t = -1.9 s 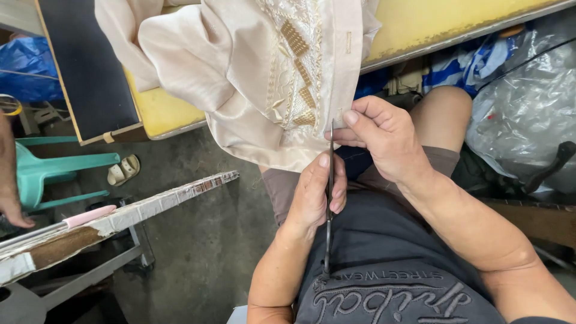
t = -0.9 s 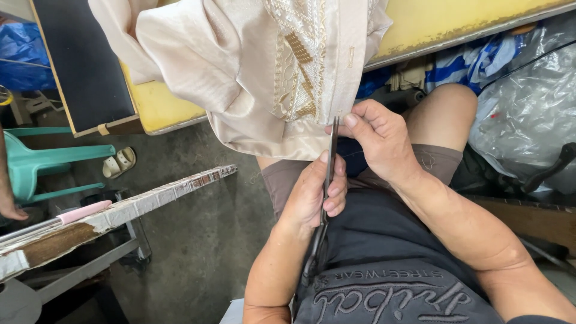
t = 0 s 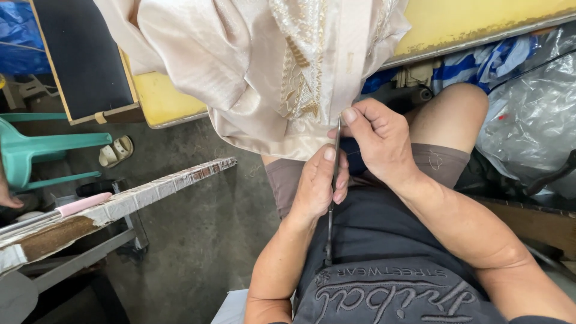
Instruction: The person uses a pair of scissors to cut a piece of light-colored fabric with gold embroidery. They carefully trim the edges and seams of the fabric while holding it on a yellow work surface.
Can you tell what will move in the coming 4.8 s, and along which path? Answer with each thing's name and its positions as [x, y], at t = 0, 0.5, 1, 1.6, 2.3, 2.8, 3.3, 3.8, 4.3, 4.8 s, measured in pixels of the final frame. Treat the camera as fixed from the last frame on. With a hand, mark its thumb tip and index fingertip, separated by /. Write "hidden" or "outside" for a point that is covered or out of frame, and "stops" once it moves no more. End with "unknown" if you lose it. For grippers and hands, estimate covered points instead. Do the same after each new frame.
black metal scissors: [333, 191] [332, 189] [333, 191] [333, 190] [327, 158] [345, 94] [367, 134] [352, 121] [355, 159] [345, 169]
cream satin shirt with gold embroidery: [268, 63] [265, 58] [268, 56] [270, 56] [277, 29] outside outside outside outside outside
left hand: [328, 148]/[348, 164] [339, 158]/[345, 168] [340, 156]/[347, 172] [339, 154]/[348, 173] [351, 150]/[350, 124] [341, 103]/[345, 79] [366, 113]/[361, 103] [358, 108]/[355, 92] [361, 113]/[368, 150] [356, 113]/[368, 142]
right hand: [349, 112]/[341, 121] [346, 116]/[338, 127] [347, 120]/[342, 133] [340, 128]/[339, 131] [378, 102]/[376, 95] [425, 49]/[421, 38] [397, 42]/[384, 46] [392, 55]/[386, 70] [413, 52]/[394, 64] [413, 62]/[398, 77]

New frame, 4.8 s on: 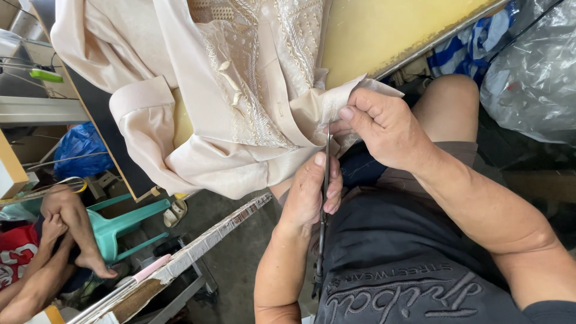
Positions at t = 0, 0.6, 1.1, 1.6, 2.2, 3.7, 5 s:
black metal scissors: [324, 202] [327, 200] [333, 194] [334, 194] [330, 200] [331, 188] [310, 147]
cream satin shirt with gold embroidery: [232, 90] [232, 93] [234, 94] [235, 96] [235, 98] stops
left hand: [319, 154]/[338, 174] [323, 152]/[342, 170] [327, 150]/[345, 165] [342, 162]/[343, 172] [321, 159]/[342, 181] [346, 165]/[340, 174] [323, 129]/[319, 133]
right hand: [343, 106]/[337, 120] [345, 112]/[340, 126] [345, 116]/[343, 129] [339, 120]/[337, 134] [338, 122]/[336, 138] [339, 117]/[337, 132] [350, 122]/[338, 115]

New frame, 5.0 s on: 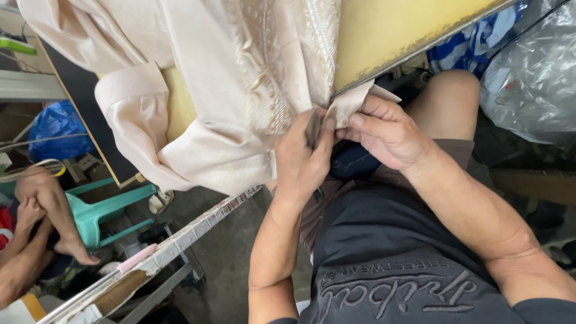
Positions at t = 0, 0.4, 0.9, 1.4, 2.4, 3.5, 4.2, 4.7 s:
black metal scissors: [312, 140] [293, 159] [278, 203] [256, 134] [312, 203] [312, 205] [311, 208] [314, 202]
cream satin shirt with gold embroidery: [234, 86] [227, 82] [229, 95] [217, 80] [230, 103] [225, 120] stops
left hand: [327, 120]/[322, 124] [304, 130]/[301, 122] [300, 186]/[309, 174] [266, 116]/[238, 97] [296, 164]/[316, 171] [295, 162]/[319, 178] [297, 161]/[319, 179] [297, 159]/[320, 173]
right hand: [354, 114]/[343, 106] [375, 123]/[381, 103] [343, 137]/[332, 135] [312, 130]/[323, 147] [313, 111]/[311, 124] [301, 127]/[296, 133] [305, 129]/[301, 135] [302, 133]/[299, 141]

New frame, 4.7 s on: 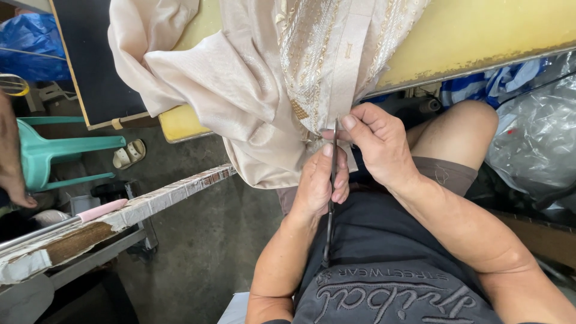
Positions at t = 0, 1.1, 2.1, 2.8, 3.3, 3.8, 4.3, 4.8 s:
black metal scissors: [332, 192] [335, 191] [336, 190] [350, 98] [362, 123] [348, 135] [346, 174] [344, 183]
cream satin shirt with gold embroidery: [268, 81] [269, 80] [275, 80] [317, 23] [318, 27] [304, 27] [315, 32] [315, 38]
left hand: [326, 144]/[345, 164] [344, 157]/[346, 172] [344, 153]/[345, 170] [357, 108]/[366, 84] [358, 122]/[363, 102] [374, 133]/[347, 81] [360, 117]/[363, 158] [361, 127]/[369, 156]
right hand: [345, 117]/[339, 124] [342, 123]/[339, 136] [346, 134]/[344, 134] [415, 82]/[406, 82] [416, 84]/[396, 85] [380, 66]/[373, 79] [404, 79]/[393, 87] [407, 89]/[397, 101]

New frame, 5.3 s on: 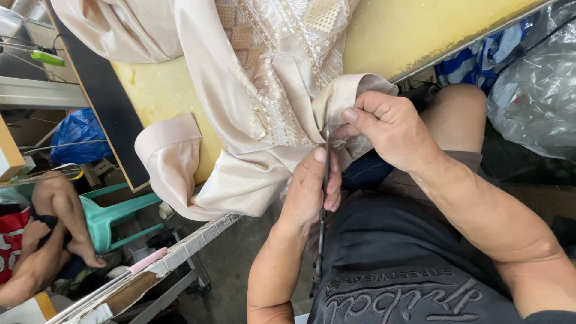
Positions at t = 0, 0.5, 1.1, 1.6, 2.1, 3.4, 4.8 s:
black metal scissors: [323, 202] [326, 201] [330, 198] [332, 195] [333, 198] [301, 187] [262, 205]
cream satin shirt with gold embroidery: [256, 95] [259, 98] [261, 98] [267, 99] [268, 100] [274, 110] [286, 124]
left hand: [318, 147]/[338, 167] [324, 153]/[343, 172] [331, 157]/[344, 168] [341, 159]/[346, 172] [341, 161]/[349, 174] [319, 163]/[316, 168] [266, 185]/[241, 168]
right hand: [344, 113]/[339, 124] [346, 113]/[341, 117] [343, 119]/[341, 125] [346, 124]/[343, 129] [347, 126]/[344, 131] [328, 159]/[324, 155] [354, 178]/[350, 180]

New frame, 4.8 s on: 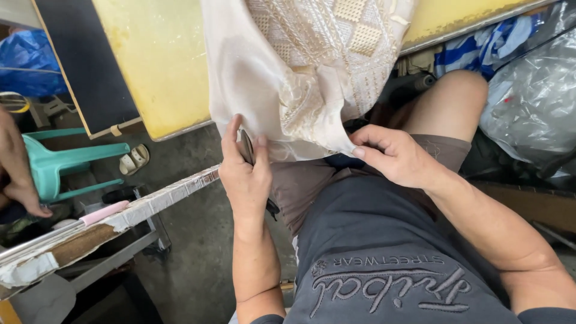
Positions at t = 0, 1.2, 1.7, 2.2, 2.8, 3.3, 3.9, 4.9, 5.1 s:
black metal scissors: [252, 160] outside outside [318, 164] [320, 113] [322, 146] [333, 162] stops
cream satin shirt with gold embroidery: [292, 72] [210, 5] outside outside outside outside outside outside [264, 1]
left hand: [259, 139]/[234, 114] outside outside [297, 139]/[324, 135] [323, 42]/[353, 78] [316, 91]/[340, 125] [334, 115]/[352, 142] [332, 116]/[351, 137] [332, 120]/[352, 139]
right hand: [354, 146]/[349, 147] outside outside [342, 19]/[329, 9] [361, 56]/[354, 67] [366, 65]/[356, 67] [364, 71]/[356, 75] [360, 78]/[354, 87] [361, 82]/[356, 92]

